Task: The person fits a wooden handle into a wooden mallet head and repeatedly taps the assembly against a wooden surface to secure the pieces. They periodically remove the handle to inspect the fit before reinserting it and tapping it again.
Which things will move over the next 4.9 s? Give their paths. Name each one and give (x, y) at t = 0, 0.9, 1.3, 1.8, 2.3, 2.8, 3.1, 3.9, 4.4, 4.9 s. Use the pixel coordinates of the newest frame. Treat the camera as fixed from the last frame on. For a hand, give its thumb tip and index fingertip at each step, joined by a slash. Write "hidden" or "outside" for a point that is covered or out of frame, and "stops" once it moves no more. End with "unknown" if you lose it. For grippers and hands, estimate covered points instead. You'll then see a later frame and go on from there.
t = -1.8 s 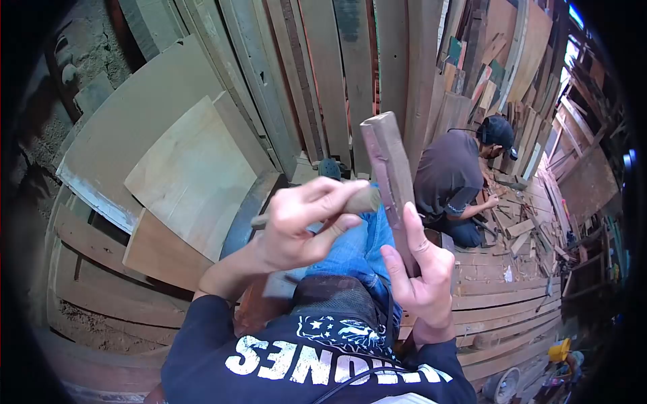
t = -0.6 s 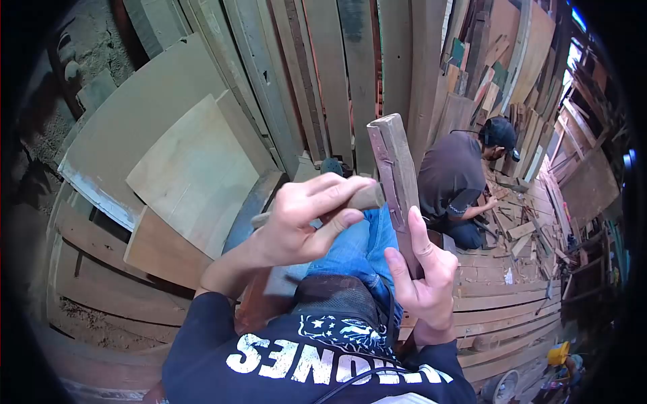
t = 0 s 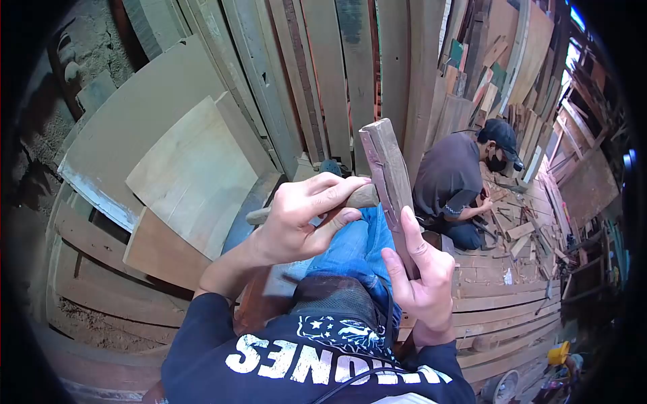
tapered round wooden handle: (326, 203) (317, 188) (325, 209) (325, 210) (328, 210) (304, 173) (302, 174) (297, 172) stops
long sandpaper-wrapped wooden block: (394, 197) (386, 202) (397, 197) (394, 199) (395, 197) (389, 202) (377, 209) stops
left hand: (355, 213)/(365, 176) (346, 198)/(354, 162) (360, 217)/(374, 183) (360, 214)/(371, 179) (362, 215)/(373, 183) (320, 183)/(318, 145) (323, 184)/(323, 146) (327, 180)/(325, 149) (324, 174)/(319, 145) (326, 178)/(324, 148)
right hand: (386, 252)/(399, 207) (382, 257)/(394, 214) (386, 253)/(399, 209) (384, 251)/(398, 209) (384, 251)/(399, 208) (383, 256)/(396, 213) (375, 266)/(385, 225) stops

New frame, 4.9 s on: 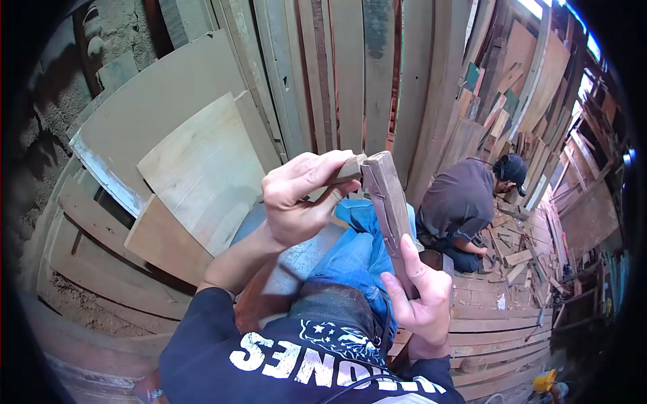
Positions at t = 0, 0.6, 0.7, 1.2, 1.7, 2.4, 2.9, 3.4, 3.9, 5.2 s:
tapered round wooden handle: (326, 178) (327, 189) (330, 188) (331, 184) (330, 183) (319, 198) (301, 187) (293, 184) (296, 181) (301, 196)
long sandpaper-wrapped wooden block: (394, 222) (400, 217) (405, 216) (399, 217) (397, 226) (397, 233) (387, 225) (383, 222) (379, 223) (379, 239)
left hand: (351, 188)/(355, 159) (354, 193)/(367, 164) (359, 194)/(368, 166) (355, 189)/(363, 161) (348, 194)/(354, 162) (339, 204)/(343, 168) (329, 187)/(329, 157) (325, 179)/(325, 156) (336, 184)/(334, 156) (322, 211)/(317, 175)
right hand: (386, 275)/(400, 234) (390, 271)/(403, 230) (391, 269)/(406, 227) (388, 271)/(402, 230) (390, 282)/(402, 239) (388, 293)/(399, 250) (377, 290)/(386, 243) (373, 285)/(386, 234) (372, 281)/(386, 231) (371, 294)/(386, 250)

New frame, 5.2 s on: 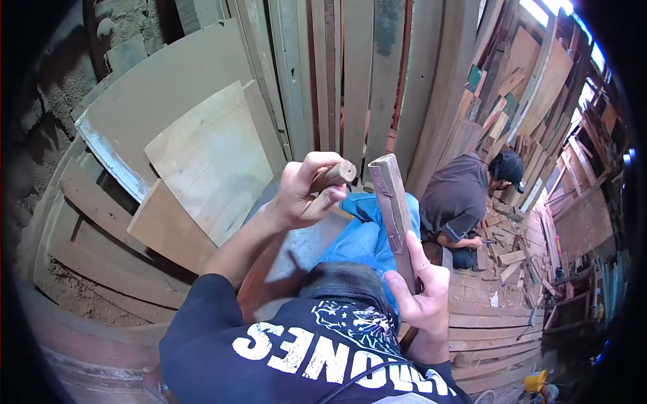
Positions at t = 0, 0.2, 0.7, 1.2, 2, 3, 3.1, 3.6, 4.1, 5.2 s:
tapered round wooden handle: (328, 179) (320, 182) (309, 194) (316, 198) (315, 190) (315, 184) (317, 185) stops
long sandpaper-wrapped wooden block: (397, 222) (384, 224) (368, 224) (365, 224) (364, 220) (393, 201) (450, 193) (402, 201) (403, 204) (395, 203)
left hand: (347, 194)/(343, 160) (335, 193)/(332, 161) (323, 204)/(320, 179) (334, 209)/(331, 182) (330, 200)/(326, 178) (328, 193)/(325, 175) (328, 195)/(327, 176) (330, 195)/(327, 177) (331, 197)/(326, 184) (330, 197)/(324, 187)
right hand: (388, 275)/(404, 232) (380, 275)/(391, 235) (367, 275)/(373, 237) (368, 269)/(367, 233) (368, 265)/(366, 228) (384, 256)/(400, 211) (404, 250)/(434, 207) (378, 256)/(401, 209) (378, 254)/(409, 206) (375, 253)/(404, 204)

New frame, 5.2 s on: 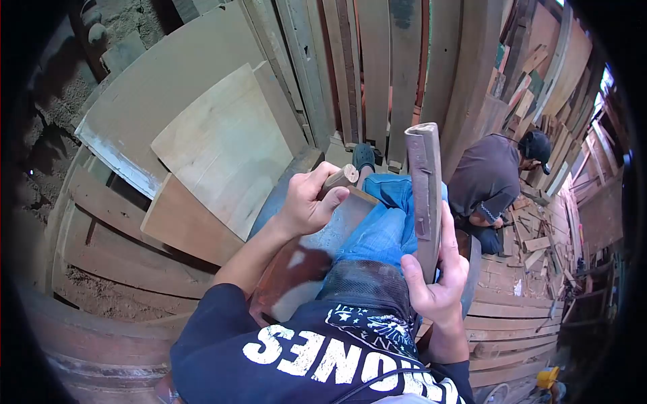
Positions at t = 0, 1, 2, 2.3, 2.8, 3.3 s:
tapered round wooden handle: (336, 181) (336, 181) (335, 180) (335, 181) (340, 182) (351, 197)
long sandpaper-wrapped wooden block: (427, 200) (428, 205) (414, 208) (404, 209) (404, 209) (410, 222)
left hand: (350, 190)/(343, 178) (351, 192)/(343, 179) (349, 191)/(341, 179) (350, 191)/(342, 180) (349, 193)/(342, 186) (359, 209)/(347, 198)
right hand: (402, 258)/(437, 203) (397, 260)/(435, 204) (392, 258)/(428, 203) (393, 257)/(425, 204) (404, 230)/(398, 235) (412, 226)/(405, 238)

